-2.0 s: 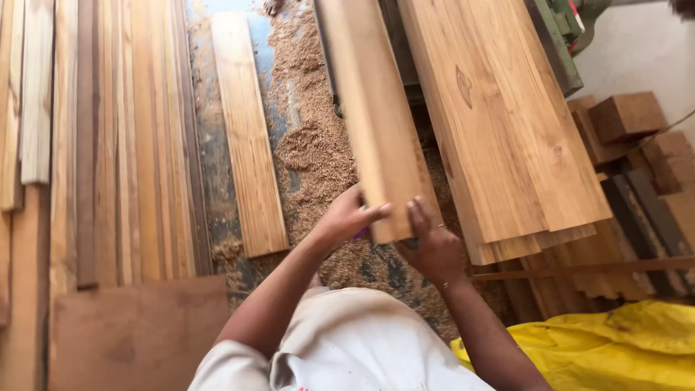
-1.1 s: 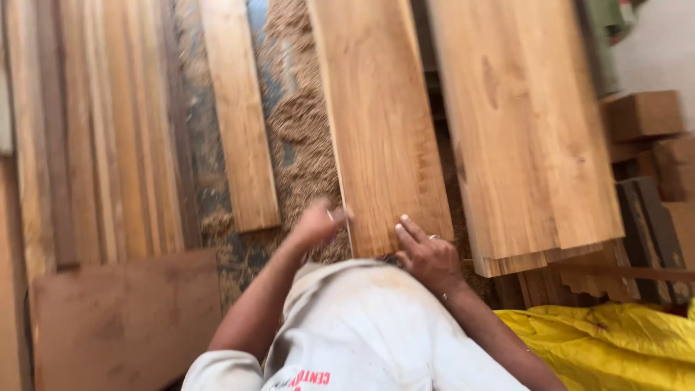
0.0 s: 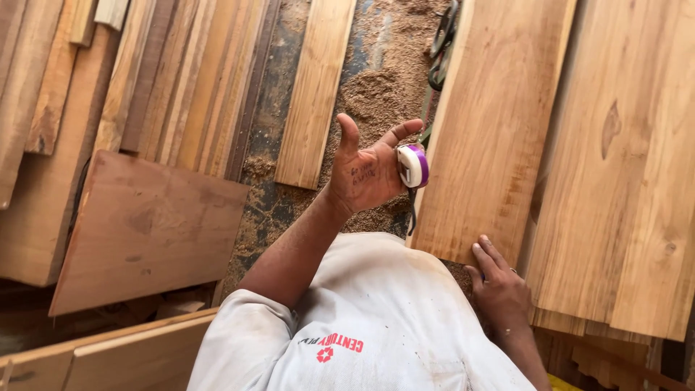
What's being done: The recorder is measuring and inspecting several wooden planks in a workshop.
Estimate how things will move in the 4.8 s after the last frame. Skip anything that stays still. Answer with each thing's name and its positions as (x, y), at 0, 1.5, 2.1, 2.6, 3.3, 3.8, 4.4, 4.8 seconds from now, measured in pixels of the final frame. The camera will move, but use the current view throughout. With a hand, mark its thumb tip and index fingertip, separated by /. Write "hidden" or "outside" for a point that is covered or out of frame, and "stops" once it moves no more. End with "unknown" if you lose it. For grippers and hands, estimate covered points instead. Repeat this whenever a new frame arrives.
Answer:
wide wooden plank: (500, 109) (462, 116) (462, 116) (475, 62) (493, 50) (501, 34) (510, 47) (509, 56)
purple and white tape measure: (413, 165) (341, 157) (336, 157) (379, 175) (350, 200) hidden hidden hidden
small blue marker: hidden (523, 223) (463, 216) (461, 212) (470, 220) (482, 236) hidden hidden
left hand: (340, 115)/(420, 123) (351, 158)/(343, 157) (344, 159)/(337, 157) (387, 175)/(384, 176) (359, 204)/(353, 209) (350, 205)/(344, 204) stops
right hand: (467, 266)/(476, 245) (504, 205)/(511, 200) (446, 205)/(450, 202) (444, 203)/(452, 199) (454, 213)/(467, 205) (467, 226)/(480, 223) (483, 232)/(476, 240) (477, 228)/(470, 238)

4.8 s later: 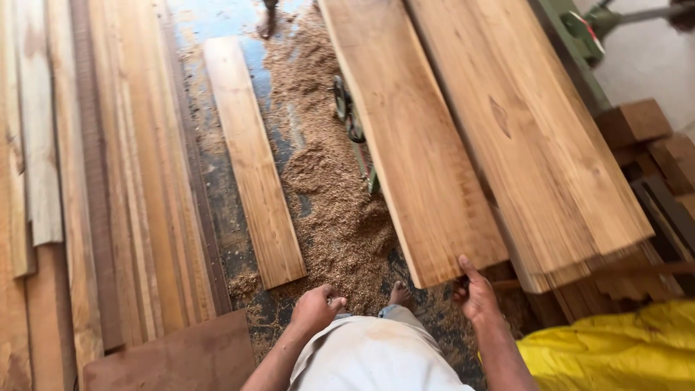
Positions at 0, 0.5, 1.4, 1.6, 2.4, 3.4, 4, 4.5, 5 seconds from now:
wide wooden plank: (404, 125) (410, 118) (414, 149) (399, 147) (274, 192) stops
small blue marker: hidden hidden hidden hidden hidden (333, 327) (307, 286) (290, 259) hidden
left hand: (344, 303)/(337, 302) (362, 272)/(358, 260) (394, 211)/(381, 187) (387, 206)/(364, 177) outside outside outside (186, 364)/(179, 364) (129, 292)/(130, 297)
right hand: (462, 259)/(461, 269) (458, 293)/(456, 306) (458, 322)/(460, 336) (467, 304)/(473, 321) (374, 296)/(370, 289) (326, 351)/(320, 331) (262, 332)/(266, 309) (278, 274)/(287, 259) (273, 212)/(286, 209)

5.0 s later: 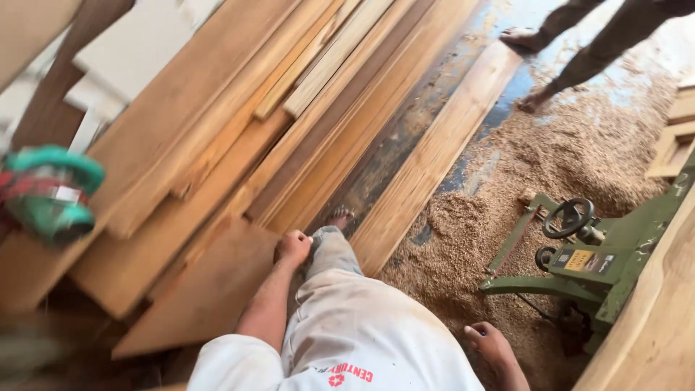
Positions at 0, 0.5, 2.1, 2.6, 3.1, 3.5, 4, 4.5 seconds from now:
long narrow wooden strip: (345, 49) (366, 51) (349, 170) (386, 246) (404, 292) (480, 324) (499, 344) (503, 353)
left hand: (311, 239)/(306, 241) (301, 132)/(282, 123) unknown
right hand: (466, 328)/(471, 332) (439, 310)/(444, 319) (343, 216)/(310, 231) (350, 330)/(308, 332) (402, 365)/(378, 362) outside outside outside

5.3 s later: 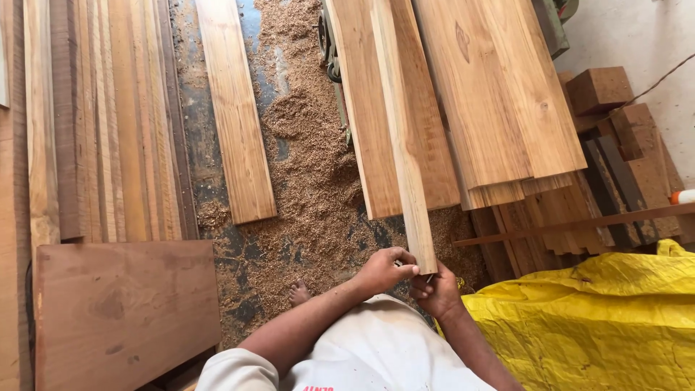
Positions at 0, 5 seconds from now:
left hand: (416, 269)/(410, 266) (411, 121)/(407, 105)

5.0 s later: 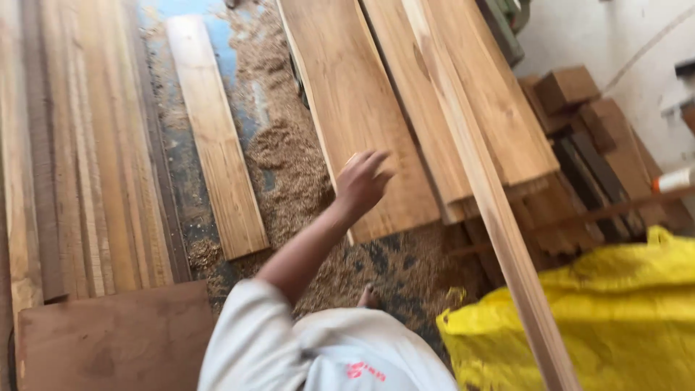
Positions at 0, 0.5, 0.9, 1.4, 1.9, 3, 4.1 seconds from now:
wide wooden plank: (353, 103) (335, 97) (337, 97) (340, 97) (338, 79) (332, 56) (325, 57)
left hand: (393, 171)/(387, 154) (339, 233)/(335, 236) (352, 239)/(318, 208) (347, 216)/(327, 194) (335, 136)/(312, 116) (335, 120)/(312, 102) (340, 124)/(316, 102)

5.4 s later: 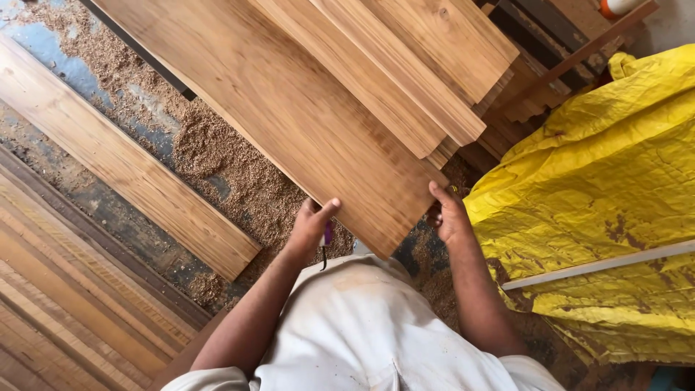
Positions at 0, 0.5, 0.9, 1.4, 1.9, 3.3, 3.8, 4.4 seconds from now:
wide wooden plank: (266, 98) (184, 122) (5, 109) stops
long narrow wooden strip: (386, 54) (341, 16) (266, 66) (255, 123) (242, 129) (223, 118) (246, 129) (250, 134)
purple and white tape measure: (326, 234) (303, 228) (279, 200) (250, 165) (250, 170) (241, 155) hidden hidden
left hand: (337, 202)/(327, 202) (308, 192)/(305, 199) (250, 136)/(252, 139) (243, 128)/(240, 123) (240, 136)/(239, 138) (229, 114)/(200, 121) (236, 116)/(212, 107) (241, 117)/(212, 110)
right hand: (436, 187)/(433, 186) (460, 109)/(468, 108) (391, 186)/(402, 176) (415, 267)/(420, 242) (418, 263)/(416, 244) (384, 237)/(377, 239) (395, 252)/(395, 260) (393, 253)/(396, 259)

